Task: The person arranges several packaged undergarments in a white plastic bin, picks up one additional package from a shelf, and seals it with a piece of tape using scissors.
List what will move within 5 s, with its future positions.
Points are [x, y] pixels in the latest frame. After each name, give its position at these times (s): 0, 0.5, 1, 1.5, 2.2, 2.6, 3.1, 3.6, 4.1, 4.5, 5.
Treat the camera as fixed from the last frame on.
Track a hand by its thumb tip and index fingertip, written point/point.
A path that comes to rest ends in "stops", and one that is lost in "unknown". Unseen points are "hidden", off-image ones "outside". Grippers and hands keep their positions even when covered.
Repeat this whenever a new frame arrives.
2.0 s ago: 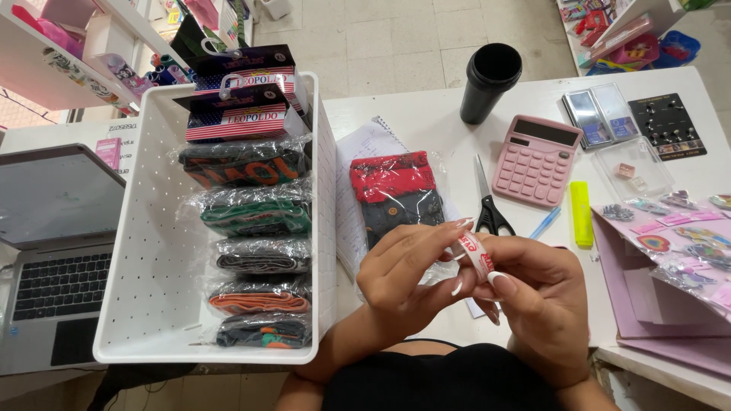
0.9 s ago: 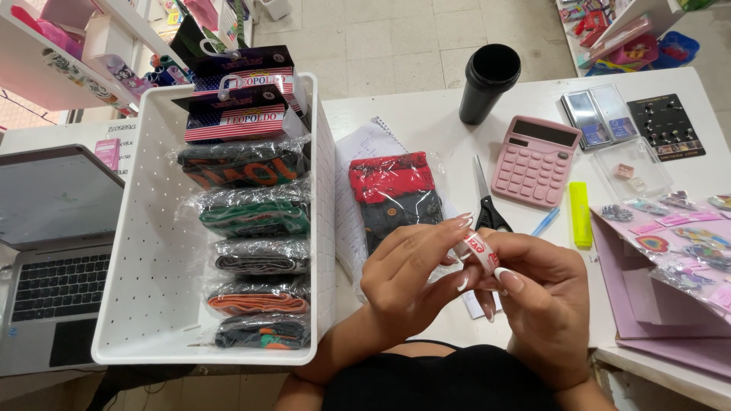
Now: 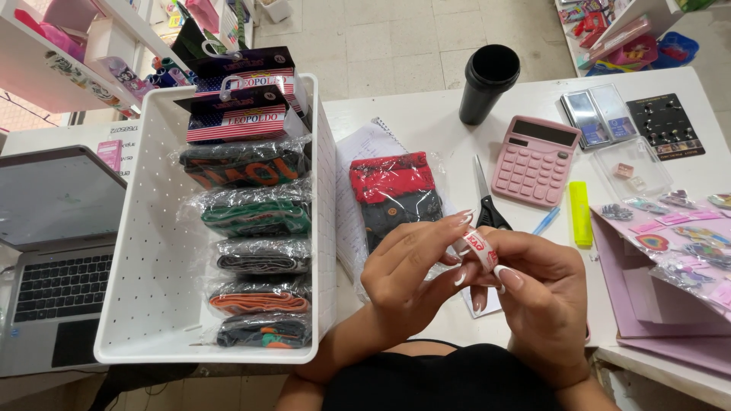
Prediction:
small tape roll with red lettering: [476, 251] [474, 250] [473, 247] [474, 248] [474, 246] [473, 243] [472, 241] [473, 220] [463, 223] [468, 231] [468, 239]
left hand: [470, 259]/[459, 227] [467, 260]/[458, 226] [465, 255]/[456, 223] [465, 258]/[458, 225] [465, 257]/[458, 224] [464, 250]/[458, 217] [461, 246]/[459, 216] [463, 241]/[465, 233] [443, 240]/[445, 236] [442, 240]/[444, 238] [433, 228]/[433, 234]
right hand: [500, 276]/[471, 259] [496, 280]/[472, 252] [487, 278]/[470, 241] [494, 275]/[471, 255] [496, 275]/[472, 252] [497, 268]/[470, 243] [497, 265]/[469, 241] [482, 251]/[472, 220] [456, 264]/[463, 226] [460, 254]/[499, 234] [460, 238]/[451, 221]

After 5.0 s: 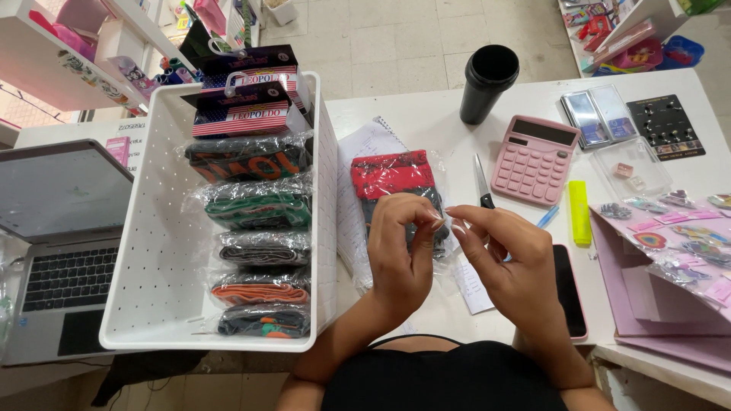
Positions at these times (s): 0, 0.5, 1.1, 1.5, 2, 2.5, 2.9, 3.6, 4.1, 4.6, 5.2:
small tape roll with red lettering: [466, 228] [468, 222] [469, 216] [454, 231] [472, 234] [477, 223] [481, 210] [485, 199] [490, 208] [488, 220] [489, 227]
red and gray underwear in clear bag: [396, 194] [396, 194] [398, 207] [398, 211] [405, 219] [408, 232] [409, 225] [406, 218] [407, 222] [406, 227] [404, 229]
left hand: [431, 215]/[431, 222] [434, 259]/[412, 234] [394, 274]/[412, 254] [381, 267]/[366, 247] [406, 278]/[390, 251] [408, 266]/[414, 262] [410, 263]/[404, 252] [370, 239]/[410, 252] [381, 228]/[396, 242] [369, 233]/[368, 224] [359, 233]/[372, 254]
right hand: [458, 227]/[449, 211] [452, 241]/[442, 231] [455, 252]/[454, 219] [447, 263]/[443, 233] [460, 252]/[478, 220] [463, 276]/[488, 211] [458, 243]/[488, 194] [455, 221]/[495, 183] [464, 222]/[499, 194] [456, 229]/[494, 204] [458, 235]/[496, 211]

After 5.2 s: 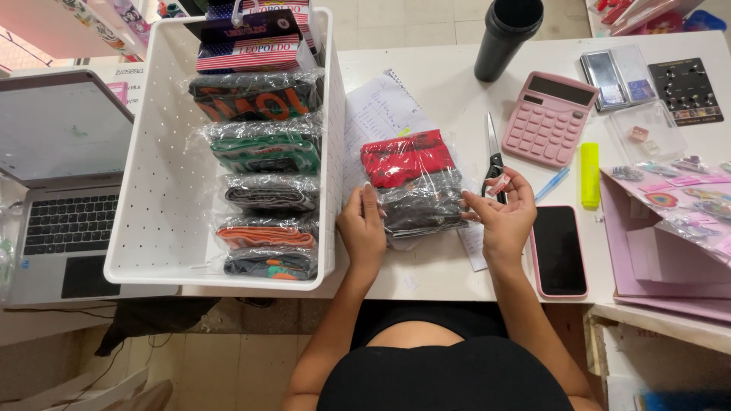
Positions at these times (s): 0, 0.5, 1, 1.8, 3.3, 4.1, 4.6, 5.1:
small tape roll with red lettering: [498, 185] [499, 185] [500, 182] [508, 177] [496, 164] [457, 138] [471, 145] [471, 142]
red and gray underwear in clear bag: [412, 183] [413, 182] [414, 179] [414, 175] [413, 167] [407, 162] stops
left hand: [366, 185]/[378, 208] [388, 189]/[368, 186] [425, 204]/[423, 197] [434, 205]/[437, 175] [427, 191]/[428, 184] [417, 186]/[417, 167] [408, 175]/[403, 174] [407, 164]/[403, 169]
right hand: [466, 192]/[506, 170] [468, 190]/[507, 168] [468, 188]/[508, 166] [484, 179]/[516, 161] [465, 169]/[501, 149] [436, 155]/[449, 117] [451, 169]/[476, 132] [448, 160]/[474, 123]

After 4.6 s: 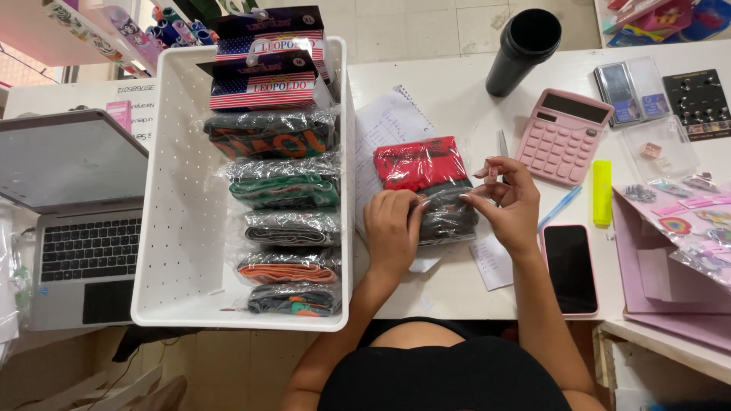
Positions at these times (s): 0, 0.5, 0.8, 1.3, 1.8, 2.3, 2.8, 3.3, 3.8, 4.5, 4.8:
small tape roll with red lettering: [487, 172] [487, 169] [490, 170] [500, 165] [435, 169] [441, 165] [443, 169] [448, 173] [469, 169] [495, 190] [527, 191]
red and gray underwear in clear bag: [425, 190] [426, 188] [425, 187] [425, 185] [424, 183] [422, 179] [424, 177] [423, 177] [423, 179] [427, 184] [437, 203]
left hand: [424, 204]/[419, 202] [423, 193]/[418, 196] [425, 194]/[414, 197] [422, 190]/[415, 195] [420, 193]/[413, 194] [425, 212]/[428, 201] [429, 210]/[431, 182] [431, 215]/[443, 188] [426, 201]/[409, 178] [426, 199]/[419, 206] [439, 215]/[431, 216]
right hand: [466, 196]/[492, 160] [463, 185]/[489, 150] [468, 184]/[495, 153] [467, 181]/[500, 150] [440, 175]/[435, 162] [445, 173]/[445, 154] [456, 165]/[446, 157] [439, 169]/[437, 162] [453, 192]/[463, 153] [461, 214]/[498, 180] [472, 212]/[530, 188]

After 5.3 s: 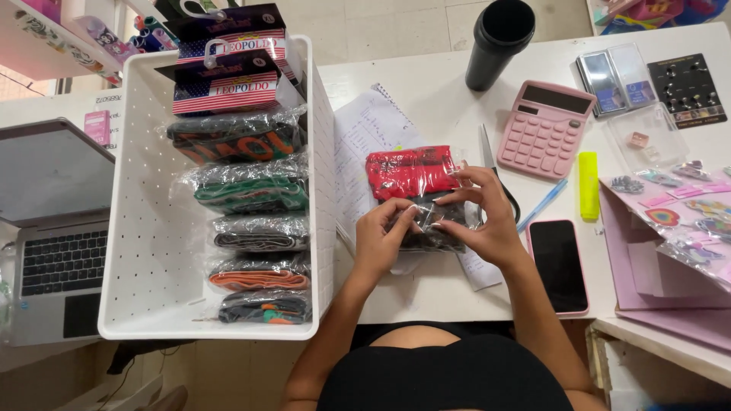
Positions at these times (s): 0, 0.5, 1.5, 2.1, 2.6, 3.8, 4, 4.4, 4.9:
small tape roll with red lettering: [466, 178] [477, 179] [479, 177] [495, 161] hidden hidden hidden hidden hidden
red and gray underwear in clear bag: [416, 196] [416, 192] [410, 184] [411, 182] stops
left hand: [414, 206]/[420, 210] [414, 210]/[411, 209] [428, 219]/[433, 213] [446, 243]/[441, 211] [443, 240]/[437, 217] [441, 238]/[428, 221] [441, 236]/[427, 219] [438, 232]/[424, 214] [442, 237]/[428, 213]
right hand: [437, 222]/[457, 174] [447, 211]/[470, 166] [446, 199]/[474, 162] [481, 162]/[492, 149] [423, 202]/[423, 203] [413, 199]/[417, 200] [413, 198]/[418, 200] [412, 199]/[420, 197] [425, 208]/[435, 173]

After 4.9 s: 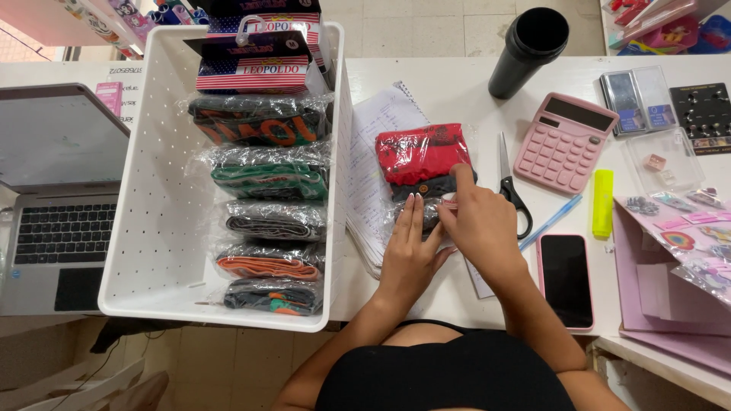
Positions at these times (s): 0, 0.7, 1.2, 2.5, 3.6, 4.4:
small tape roll with red lettering: hidden [465, 200] [468, 198] [477, 197] [471, 187] [436, 191]
left hand: [457, 242]/[445, 217] [454, 241]/[451, 214] [453, 238]/[454, 211] [461, 230]/[464, 201] [452, 228]/[445, 191] [430, 197]/[433, 187]
right hand: [443, 211]/[457, 177] [452, 195]/[469, 183] [455, 196]/[471, 184] [468, 192]/[485, 178] [470, 197]/[478, 174] [478, 206]/[474, 185]

